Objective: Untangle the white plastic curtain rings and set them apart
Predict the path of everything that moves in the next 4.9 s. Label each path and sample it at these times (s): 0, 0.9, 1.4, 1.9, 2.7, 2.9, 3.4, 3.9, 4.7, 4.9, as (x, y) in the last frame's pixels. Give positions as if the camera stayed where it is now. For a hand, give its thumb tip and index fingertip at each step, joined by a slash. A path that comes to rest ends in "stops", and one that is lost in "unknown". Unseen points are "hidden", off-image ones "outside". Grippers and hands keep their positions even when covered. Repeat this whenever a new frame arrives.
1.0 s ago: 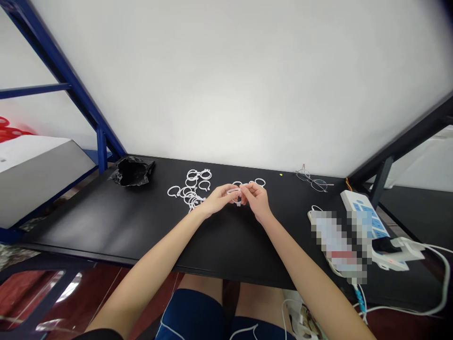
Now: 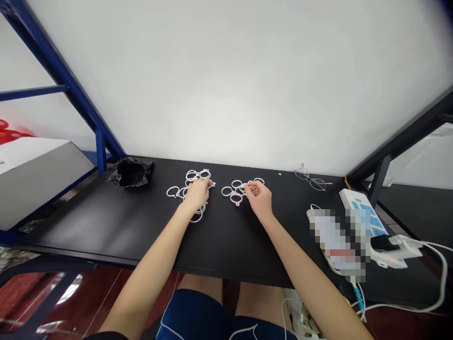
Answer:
white plastic curtain ring: (210, 184) (231, 192) (230, 192) (236, 189) stops
left hand: (206, 187)/(211, 186) (230, 194)/(235, 194) (233, 196)/(235, 182) (235, 189)/(237, 187) (237, 190)/(239, 189) (236, 189)/(239, 188) (236, 190)/(239, 188) (236, 189)/(238, 188) (233, 188)/(231, 183) (219, 183)/(216, 178)
right hand: (245, 185)/(247, 188) (233, 195)/(234, 189) (234, 193)/(234, 195) (243, 185)/(243, 188) (242, 186)/(243, 188) (242, 185)/(243, 189) (242, 186)/(243, 189) (242, 185)/(244, 190) (244, 184)/(245, 186) (246, 185)/(247, 187)

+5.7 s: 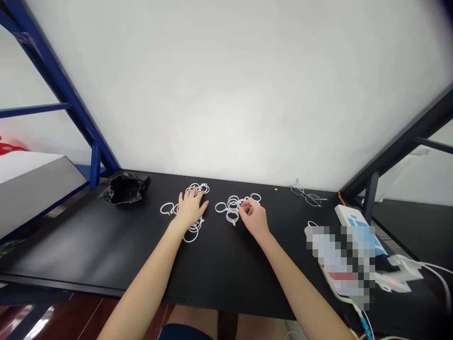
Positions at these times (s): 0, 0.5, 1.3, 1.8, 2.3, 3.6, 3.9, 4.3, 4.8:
white plastic curtain ring: (205, 189) (209, 188) (206, 196) (206, 198) (208, 201) (224, 210) (228, 209) (230, 210) hidden
left hand: (207, 200)/(205, 191) (208, 199)/(205, 195) (208, 203)/(211, 200) (204, 205)/(210, 203) (208, 203)/(211, 204) (226, 203)/(228, 203) (228, 204)/(230, 216) (227, 206)/(231, 217) (230, 210)/(229, 222)
right hand: (242, 208)/(243, 209) (242, 205)/(244, 208) (243, 204)/(244, 208) (242, 204)/(243, 209) (241, 204)/(241, 208) (231, 210)/(227, 209) (231, 211)/(228, 215) (229, 212)/(233, 223) (232, 211)/(233, 226)

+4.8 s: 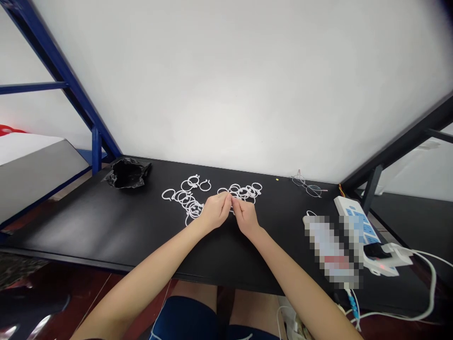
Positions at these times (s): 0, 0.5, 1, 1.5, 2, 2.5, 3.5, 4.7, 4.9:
white plastic curtain ring: hidden hidden hidden (227, 202) (218, 212) stops
white plastic curtain ring: (205, 186) (205, 186) (205, 186) (205, 186) (207, 185) (213, 185) (236, 196) stops
left hand: (232, 198)/(230, 209) (231, 196)/(230, 207) (231, 195)/(230, 206) (227, 190)/(229, 191) (207, 191)/(210, 188) (216, 191)/(217, 192) (237, 201)/(234, 200) (237, 203)/(241, 196) (236, 203)/(241, 196)
right hand: (234, 199)/(234, 213) (235, 198)/(235, 213) (234, 197)/(235, 211) (233, 196)/(235, 206) (238, 193)/(240, 201) (235, 195)/(237, 202) (240, 189)/(240, 196) (238, 191)/(237, 196) (237, 191)/(238, 197)

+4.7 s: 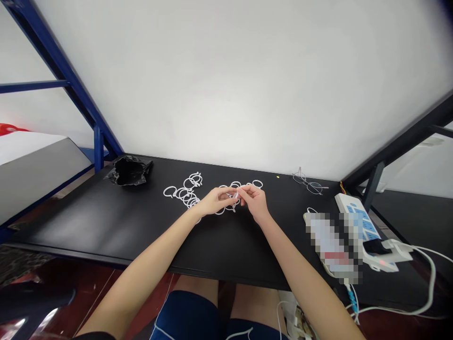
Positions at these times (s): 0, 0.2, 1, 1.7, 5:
white plastic curtain ring: (195, 178) (195, 178) (195, 178) hidden (204, 177)
left hand: (238, 200)/(242, 193) (237, 200)/(242, 193) (228, 196)/(229, 186) (215, 186)/(216, 180) (207, 174)/(208, 172)
right hand: (239, 188)/(238, 193) (238, 188)/(239, 194) (242, 184)/(242, 189) (243, 184)/(242, 189) (218, 219)/(231, 236)

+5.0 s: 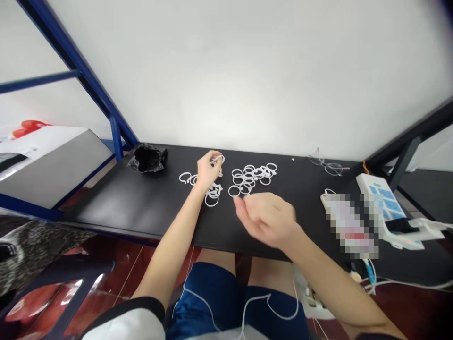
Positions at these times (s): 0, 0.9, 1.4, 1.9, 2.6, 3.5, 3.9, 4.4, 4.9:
white plastic curtain ring: (219, 161) (233, 162) (241, 176) (249, 171) (258, 168) (257, 170) hidden hidden hidden
white plastic curtain ring: hidden hidden (238, 166) (240, 166) (228, 167) (215, 165) (256, 176) (255, 180) (246, 180)
left hand: (220, 157)/(221, 155) (232, 157)/(233, 155) (237, 162)/(238, 159) (238, 163)/(240, 158) (231, 157)/(233, 158) (218, 162)/(217, 157) (262, 189)/(264, 168) (256, 184)/(261, 176) (244, 176)/(245, 185)
right hand: (239, 197)/(251, 213) (240, 180)/(244, 174) (242, 176)/(246, 176) (257, 166)/(259, 170) (267, 163)/(269, 171) (264, 164)/(264, 169) (260, 168)/(261, 173) (243, 182)/(247, 186) (241, 184)/(244, 199)

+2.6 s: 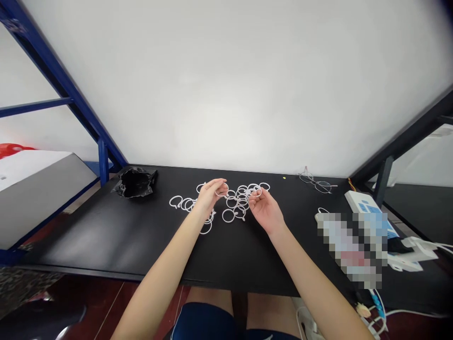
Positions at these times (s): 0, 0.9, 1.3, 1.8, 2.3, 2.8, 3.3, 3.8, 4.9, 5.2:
white plastic curtain ring: (221, 191) (207, 188) (250, 200) (249, 205) (240, 206) (240, 205) (241, 203) (241, 202) hidden hidden
white plastic curtain ring: (202, 188) (202, 188) (202, 188) (202, 188) (202, 188) (202, 188) (202, 188) (202, 188) (205, 186) (241, 192)
left hand: (224, 181)/(225, 182) (211, 185)/(210, 180) (257, 216)/(257, 193) (250, 209)/(254, 200) (237, 202)/(239, 211) (240, 205)/(246, 203) (239, 205)/(248, 199) (240, 203)/(244, 196) (208, 189)/(209, 190) (239, 196)/(239, 196)
right hand: (260, 187)/(262, 194) (257, 187)/(258, 192) (253, 192)/(255, 197) (237, 207)/(241, 211) (234, 210)/(238, 226) (241, 207)/(243, 222) (242, 207)/(244, 222) (241, 204)/(243, 219) (250, 197)/(250, 201) (247, 194)/(245, 193)

